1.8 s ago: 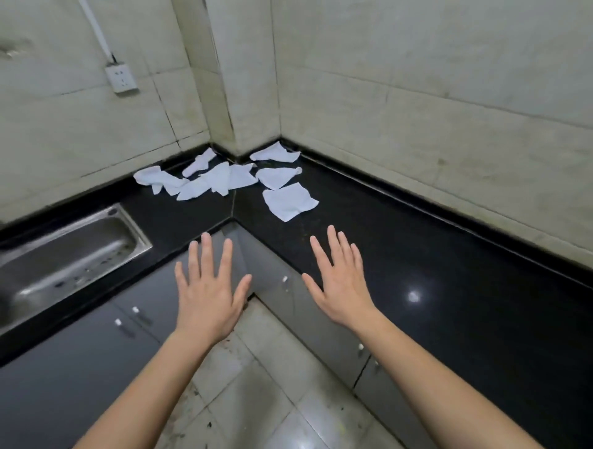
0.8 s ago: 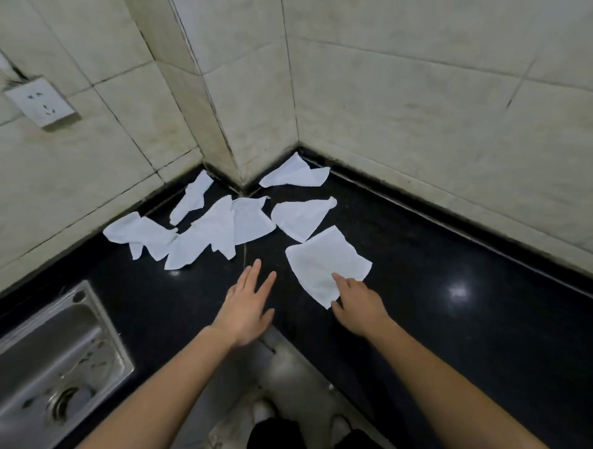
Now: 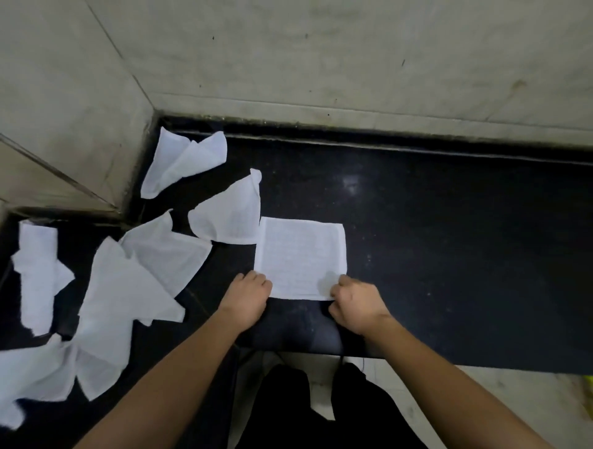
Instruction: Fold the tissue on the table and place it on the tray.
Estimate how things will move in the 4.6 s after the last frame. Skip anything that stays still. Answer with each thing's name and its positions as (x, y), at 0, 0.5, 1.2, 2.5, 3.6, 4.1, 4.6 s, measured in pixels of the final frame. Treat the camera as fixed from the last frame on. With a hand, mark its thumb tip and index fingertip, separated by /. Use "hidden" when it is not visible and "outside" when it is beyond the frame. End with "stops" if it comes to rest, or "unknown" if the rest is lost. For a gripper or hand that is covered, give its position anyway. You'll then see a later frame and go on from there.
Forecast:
white square tissue: (300, 258) (314, 254) (308, 238) (308, 204) (303, 276) (303, 273) (298, 276)
left hand: (256, 297)/(261, 291) (271, 255)/(270, 246) (272, 270)/(268, 264) (240, 216)/(247, 217) (261, 276)/(256, 275) (257, 260)/(252, 263) (275, 284)/(261, 259)
right hand: (335, 301)/(338, 298) (363, 240)/(362, 239) (374, 245)/(366, 237) (371, 201)/(366, 194) (343, 249)/(338, 247) (339, 244)/(337, 237) (294, 285)/(294, 255)

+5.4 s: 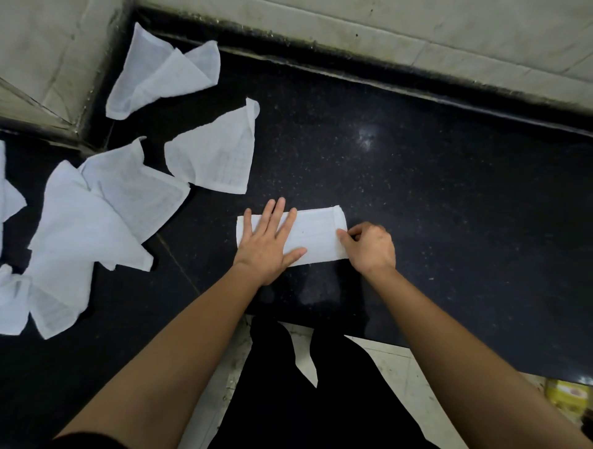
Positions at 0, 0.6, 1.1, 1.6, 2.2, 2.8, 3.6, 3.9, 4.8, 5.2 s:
white square tissue: (301, 235) (277, 240) (265, 228) (260, 241) (268, 242) (272, 241) (385, 303) (564, 414) outside outside
left hand: (303, 245)/(290, 206) (228, 232)/(223, 225) (215, 235)/(228, 231) (241, 250)/(241, 228) (255, 276)/(241, 217) (250, 264)/(229, 231) (362, 298)/(375, 273) (561, 416)/(567, 378) outside outside
right hand: (339, 229)/(350, 235) (300, 217)/(306, 208) (239, 242)/(246, 224) (273, 244)/(277, 214) (278, 258)/(289, 213) (286, 239)/(286, 232) (431, 330)/(415, 304) outside outside outside

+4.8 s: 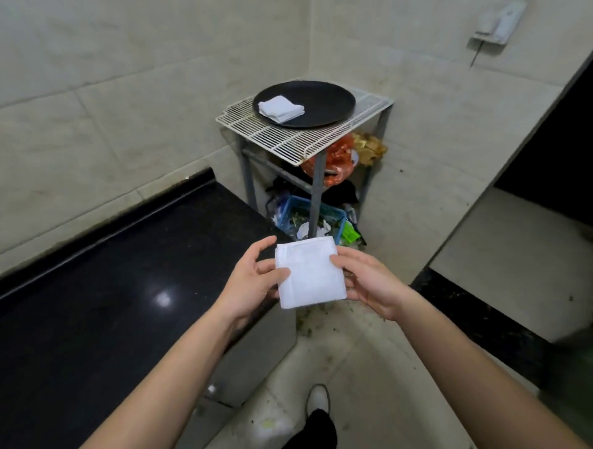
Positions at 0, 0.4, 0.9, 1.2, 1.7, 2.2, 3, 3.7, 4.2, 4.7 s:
white square tissue: (310, 272) (350, 180) (350, 108) (322, 93) (281, 94) (280, 103) (311, 68) hidden hidden hidden
left hand: (287, 273)/(277, 240) (334, 171)/(322, 155) (337, 108)/(324, 98) (308, 95)/(291, 89) (268, 101)/(252, 97) (268, 110)/(259, 106) (246, 94)/(213, 71) outside unknown
right hand: (333, 259)/(320, 251) (370, 164)/(363, 158) (362, 94)/(356, 90) (329, 82)/(320, 85) (292, 89)/(284, 88) (290, 98)/(286, 99) (274, 75)/(262, 50) (54, 342)/outside unknown

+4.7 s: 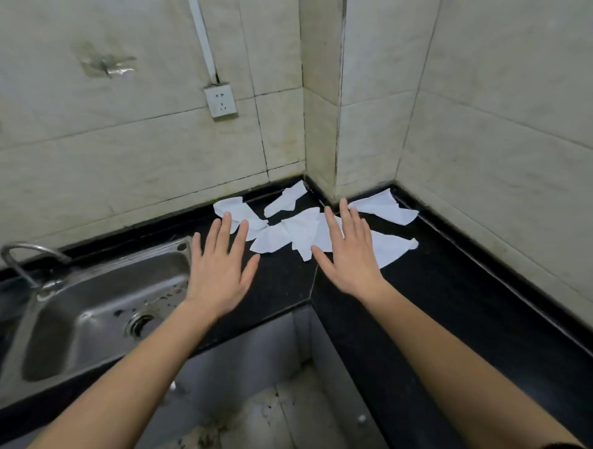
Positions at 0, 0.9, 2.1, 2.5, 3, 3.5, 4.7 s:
white square tissue: (281, 234) (281, 234) (263, 248) (250, 218) (238, 208) (222, 215) (238, 277)
left hand: (255, 257)/(241, 229) (237, 237)/(233, 214) (226, 266)/(225, 258) (221, 196)/(220, 195) (201, 189)/(202, 189) (184, 199)/(183, 203) (206, 303)/(212, 305)
right hand: (316, 245)/(331, 209) (276, 236)/(277, 215) (273, 256)/(278, 248) (266, 211)/(274, 211) (250, 190)/(254, 184) (243, 191)/(243, 180) (268, 284)/(269, 288)

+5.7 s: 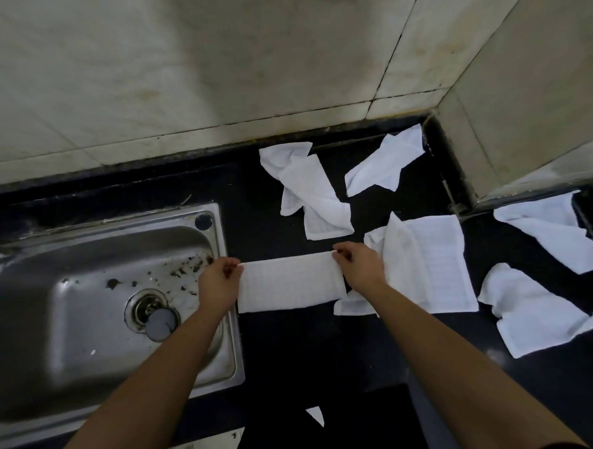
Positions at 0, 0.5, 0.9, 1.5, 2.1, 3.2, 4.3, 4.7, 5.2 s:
white square tissue: (290, 281) (294, 281) (294, 282) (301, 281) (258, 283) (261, 288) (305, 286) (426, 377) outside
left hand: (238, 267)/(236, 263) (261, 300)/(260, 277) (264, 305)/(256, 279) (300, 300)/(288, 259) (223, 295)/(231, 289) (244, 315)/(242, 273) (291, 269)/(309, 269) (409, 349)/(411, 328) outside
right hand: (336, 250)/(335, 244) (333, 281)/(343, 266) (332, 283)/(349, 279) (336, 269)/(338, 268) (253, 285)/(257, 273) (279, 290)/(290, 260) (331, 281)/(325, 269) (464, 388)/(451, 364) outside

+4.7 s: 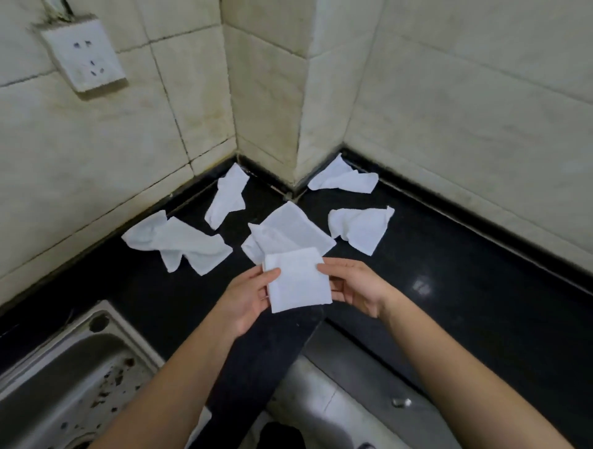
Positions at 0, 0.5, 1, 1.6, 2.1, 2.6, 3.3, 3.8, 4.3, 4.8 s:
white square tissue: (297, 280) outside outside hidden hidden hidden outside outside outside hidden
left hand: (280, 272)/(281, 264) outside/(583, 382) outside unknown
right hand: (317, 269)/(309, 266) outside outside unknown

